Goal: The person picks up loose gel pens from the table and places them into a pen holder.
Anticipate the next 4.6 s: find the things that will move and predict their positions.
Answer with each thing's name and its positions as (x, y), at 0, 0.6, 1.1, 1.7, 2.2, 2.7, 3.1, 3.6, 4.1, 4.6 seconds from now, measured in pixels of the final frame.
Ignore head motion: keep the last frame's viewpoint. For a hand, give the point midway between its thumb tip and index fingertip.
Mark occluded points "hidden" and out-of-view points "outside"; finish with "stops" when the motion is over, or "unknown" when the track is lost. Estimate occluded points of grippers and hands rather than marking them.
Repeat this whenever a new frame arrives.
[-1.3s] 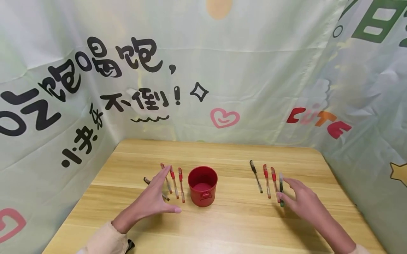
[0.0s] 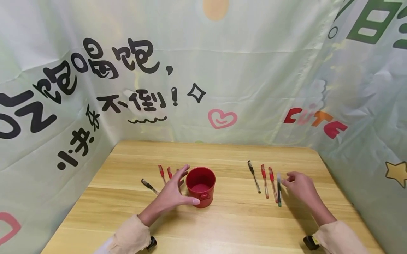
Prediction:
red pen holder cup: (201, 187) (201, 187) (201, 187) (200, 187) (201, 187) (201, 187) (202, 188) (205, 189) (210, 189) (213, 190)
black marker pen with translucent cap: (279, 190) (279, 190) (279, 190) (282, 191) (286, 189) (282, 180) (273, 175) (267, 173) (262, 170) (259, 166)
left hand: (197, 182) (200, 182) (201, 180) (203, 182) (203, 182) (203, 182) (205, 183) (208, 185) (213, 185) (216, 186)
right hand: (289, 178) (287, 176) (284, 181) (286, 182) (286, 177) (285, 164) (277, 159) (272, 158) (267, 156) (265, 155)

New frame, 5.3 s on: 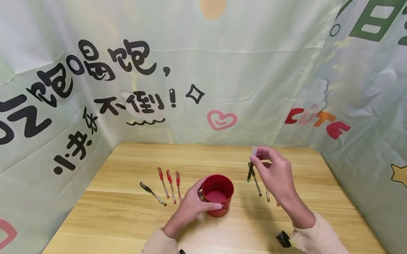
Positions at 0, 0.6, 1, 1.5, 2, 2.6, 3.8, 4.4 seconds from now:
black marker pen with translucent cap: (251, 166) (242, 165) (232, 171) (224, 184) (220, 188) (215, 192) stops
right hand: (258, 155) (247, 156) (236, 163) (224, 174) (219, 182) (215, 191) (216, 184) (230, 172)

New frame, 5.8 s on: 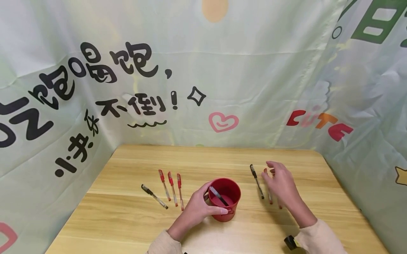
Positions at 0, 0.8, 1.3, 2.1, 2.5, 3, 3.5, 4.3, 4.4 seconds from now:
red gel pen: (279, 202) (279, 202) (279, 202) (279, 189) (280, 191) (282, 193) (281, 189) (270, 177) (268, 173)
right hand: (269, 168) (279, 174) (278, 179) (279, 181) (280, 183) (281, 185) (282, 180) (265, 162) (264, 161)

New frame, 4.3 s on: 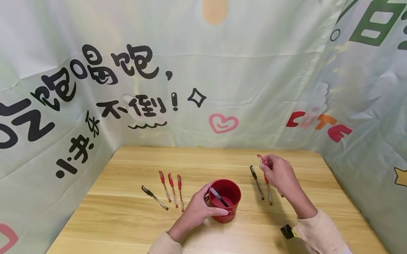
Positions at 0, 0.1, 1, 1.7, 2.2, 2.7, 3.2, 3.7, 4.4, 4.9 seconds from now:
red gel pen: (270, 175) (267, 172) (251, 166) (236, 170) (226, 178) (223, 186) (221, 189) (220, 192) stops
right hand: (265, 163) (264, 162) (249, 161) (235, 165) (225, 172) (221, 181) (220, 186) (220, 188) stops

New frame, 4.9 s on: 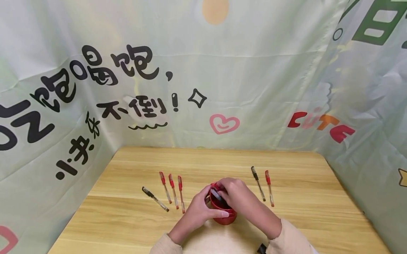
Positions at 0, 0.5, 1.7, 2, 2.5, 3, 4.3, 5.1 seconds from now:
right hand: (221, 190) (221, 189) (242, 174) (249, 173) (261, 169) (270, 172) (274, 180) (275, 180)

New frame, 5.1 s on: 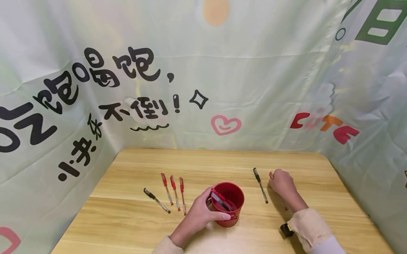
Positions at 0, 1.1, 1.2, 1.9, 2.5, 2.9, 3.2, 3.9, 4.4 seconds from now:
red gel pen: (278, 191) (275, 188) (273, 187) (268, 183) (255, 176) (248, 174) (244, 175) (238, 180) (234, 181)
right hand: (278, 182) (272, 176) (272, 175) (265, 169) (257, 163) (253, 161) (250, 161) (244, 166) (238, 169)

